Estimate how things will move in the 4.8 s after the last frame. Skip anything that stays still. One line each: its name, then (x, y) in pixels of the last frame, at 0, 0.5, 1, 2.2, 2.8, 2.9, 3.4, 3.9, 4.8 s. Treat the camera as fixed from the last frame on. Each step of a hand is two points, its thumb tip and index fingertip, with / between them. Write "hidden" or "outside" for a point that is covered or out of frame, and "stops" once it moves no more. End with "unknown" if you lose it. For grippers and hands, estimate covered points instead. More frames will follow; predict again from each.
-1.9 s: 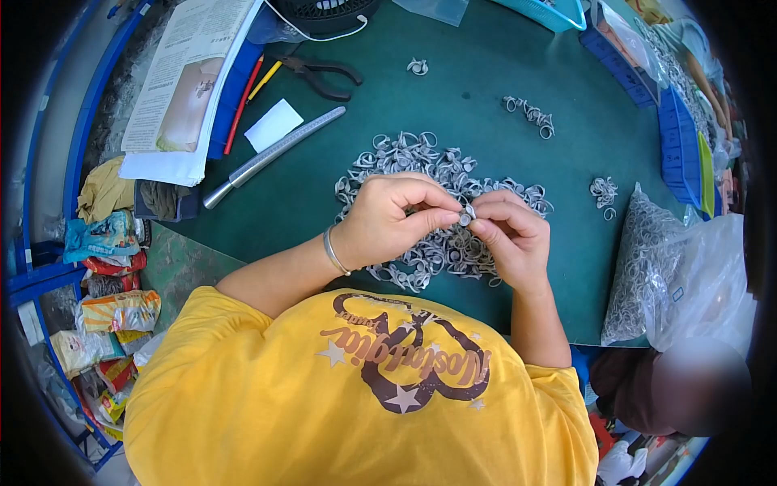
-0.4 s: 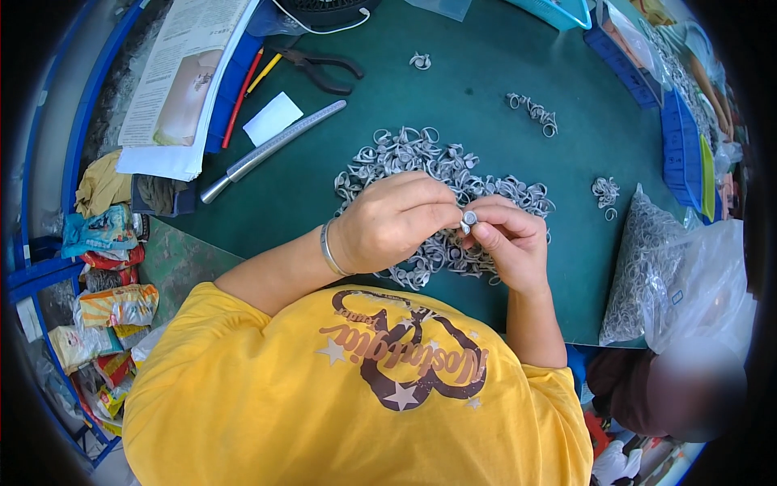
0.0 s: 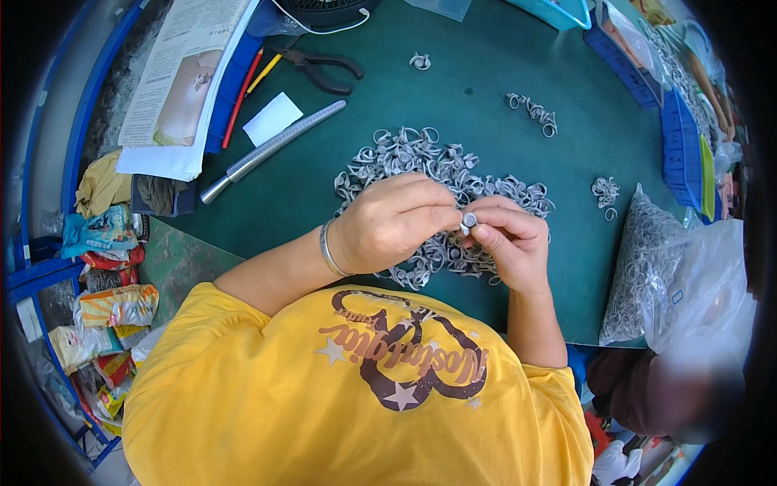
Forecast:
grey metal ring: (469, 222) (449, 135) (409, 71) (403, 69) stops
grey metal ring: hidden hidden (456, 149) (464, 189) (461, 190) (459, 189) (540, 130) (556, 114) (549, 113)
left hand: (445, 223)/(455, 215) (435, 137)/(437, 121) (402, 62)/(402, 56) (447, 196)/(454, 184) (447, 189)/(453, 184) (447, 180)/(446, 176) (443, 199)/(452, 188) (447, 202)/(450, 195) (445, 193)/(446, 185)

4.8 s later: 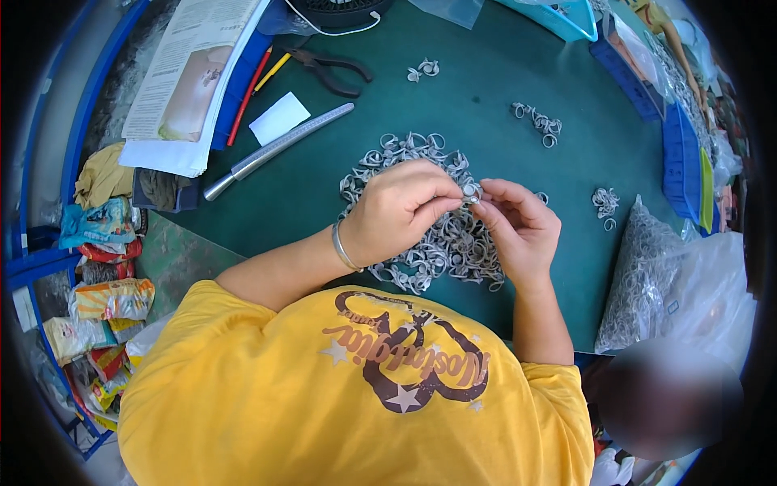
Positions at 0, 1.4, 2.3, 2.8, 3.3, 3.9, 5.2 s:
grey metal ring: (471, 193) (466, 206) (462, 212) (463, 209) (464, 208) (471, 198) (464, 205)
left hand: (451, 200)/(452, 192) (458, 223)/(468, 195) (452, 221)/(466, 181) (452, 213)/(468, 172) (450, 213)/(465, 178) (450, 206)/(460, 192) unknown
right hand: (476, 206)/(482, 190) (463, 228)/(471, 218) (471, 213)/(471, 201) (469, 210)/(471, 200) unknown

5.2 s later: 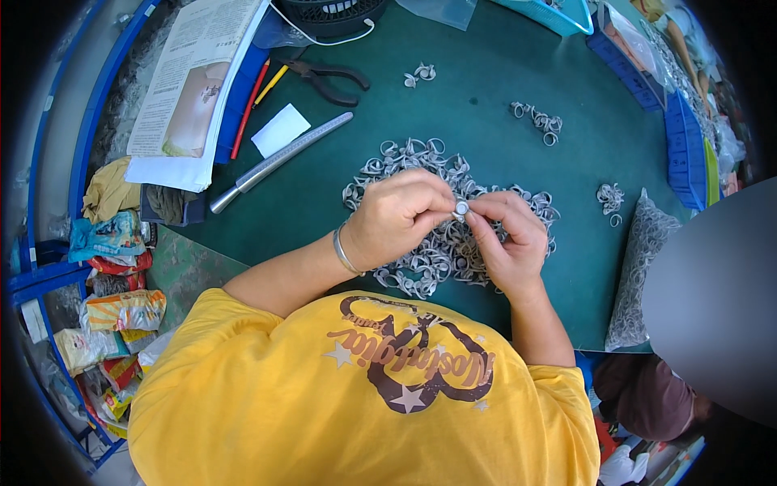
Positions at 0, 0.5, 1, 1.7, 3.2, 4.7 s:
grey metal ring: (461, 209) (457, 191) (444, 84) stops
grey metal ring: hidden hidden hidden (444, 157) (476, 201) (552, 122)
right hand: (470, 213)/(471, 205) (468, 190)/(469, 185) (447, 86)/(447, 76) (454, 152)/(450, 140) (487, 212)/(493, 208) (540, 150)/(539, 140)

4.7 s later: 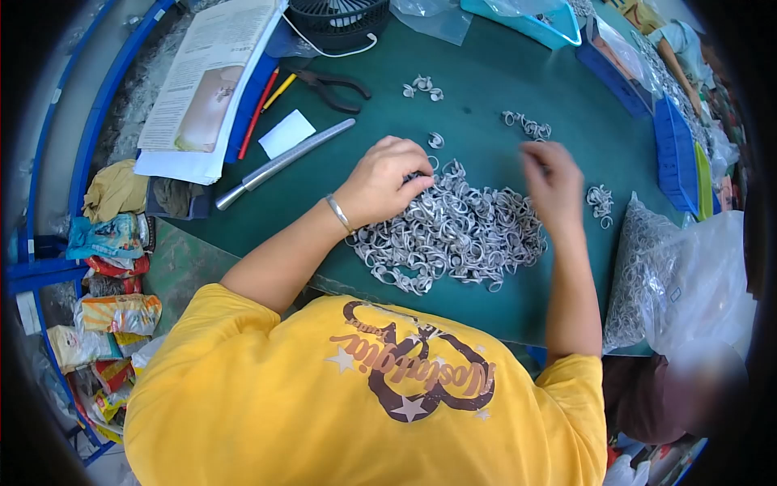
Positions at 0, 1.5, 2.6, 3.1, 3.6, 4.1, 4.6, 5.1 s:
grey metal ring: (436, 141) hidden (608, 216) hidden hidden hidden hidden hidden
grey metal ring: hidden hidden hidden hidden (511, 209) (466, 216) (463, 223) (461, 223)
left hand: (428, 180)/(425, 174) (428, 222)/(441, 209) (425, 206)/(435, 202) (431, 235)/(436, 214) (439, 235)/(442, 209) (447, 222)/(449, 211) (452, 237)/(450, 217) (448, 231)/(454, 212)
right hand: (533, 157)/(532, 148) (465, 224)/(471, 214) (613, 215)/(614, 214) (531, 210)/(535, 200) (511, 217)/(516, 213) (463, 230)/(470, 220) (467, 229)/(473, 213) (468, 231)/(474, 220)

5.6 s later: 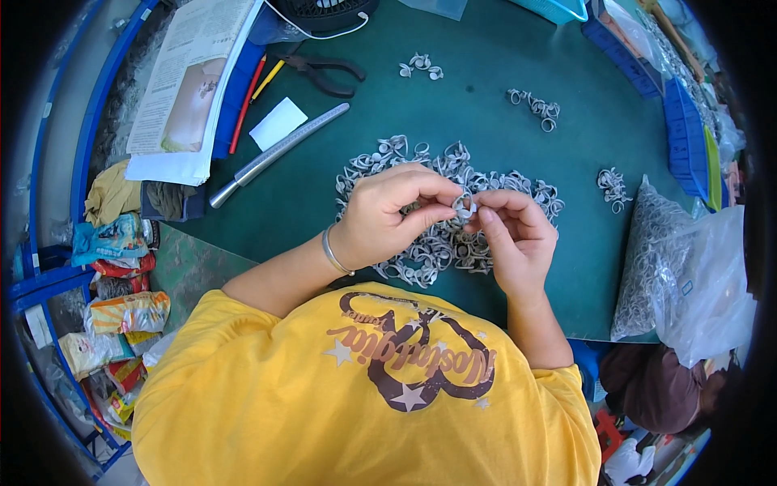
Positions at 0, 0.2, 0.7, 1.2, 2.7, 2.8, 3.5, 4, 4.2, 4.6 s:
grey metal ring: (465, 207) (464, 204) (498, 179) (554, 111) stops
left hand: (447, 210)/(454, 188) (448, 210)/(456, 186) (445, 211)/(464, 189) (448, 208)/(455, 185) (447, 213)/(450, 208) (447, 213)/(450, 208) (454, 226)/(457, 214) (449, 214)/(459, 199) (448, 214)/(459, 196) (448, 217)/(457, 207)
right hand: (479, 213)/(478, 200) (490, 201)/(479, 185) (499, 178)/(504, 162) (554, 113)/(557, 110) (465, 219)/(472, 208) (465, 219)/(473, 209) (467, 214)/(467, 207) (460, 214)/(462, 199) (463, 215)/(464, 203) (459, 216)/(463, 209)

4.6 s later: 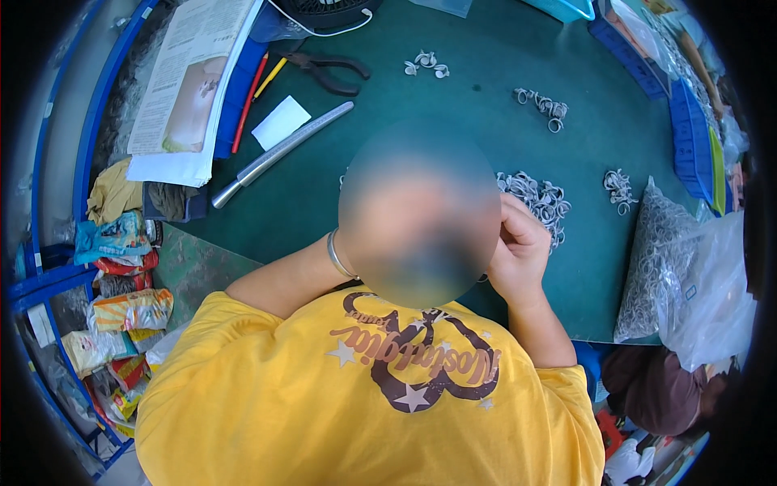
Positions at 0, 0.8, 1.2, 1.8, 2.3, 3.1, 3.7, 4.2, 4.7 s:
grey metal ring: hidden (461, 202) (464, 201) (466, 208) (465, 209) (450, 185) (440, 62) (427, 62) (427, 62)
left hand: (454, 219)/(463, 209) (449, 212)/(449, 200) (450, 209)/(452, 199) (450, 212)/(457, 205) (448, 213)/(455, 206) (441, 203)/(448, 200) (439, 189)/(438, 184) (446, 194)/(442, 193) (445, 193)/(442, 191)
right hand: (465, 218)/(469, 211) (462, 215)/(469, 210) (463, 215)/(471, 211) (472, 208)/(474, 202) (474, 209)/(474, 202) (463, 186)/(459, 181) (451, 62)/(452, 57) (476, 166)/(474, 151) (477, 152)/(481, 145)

